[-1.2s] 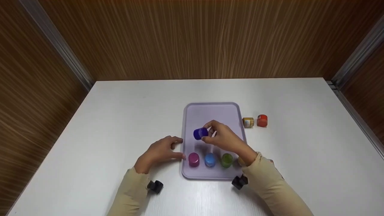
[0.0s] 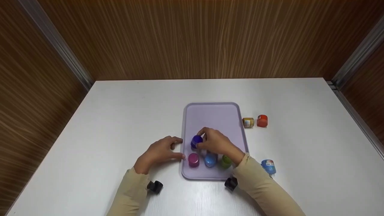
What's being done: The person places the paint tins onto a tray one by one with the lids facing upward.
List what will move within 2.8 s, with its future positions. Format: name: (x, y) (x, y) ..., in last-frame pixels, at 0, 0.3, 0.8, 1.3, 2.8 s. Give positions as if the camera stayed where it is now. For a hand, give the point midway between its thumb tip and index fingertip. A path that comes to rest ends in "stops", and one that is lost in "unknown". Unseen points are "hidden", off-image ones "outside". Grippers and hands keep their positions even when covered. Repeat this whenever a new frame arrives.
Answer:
right hand: (200, 141) (200, 142) (200, 140) (200, 141) (218, 125)

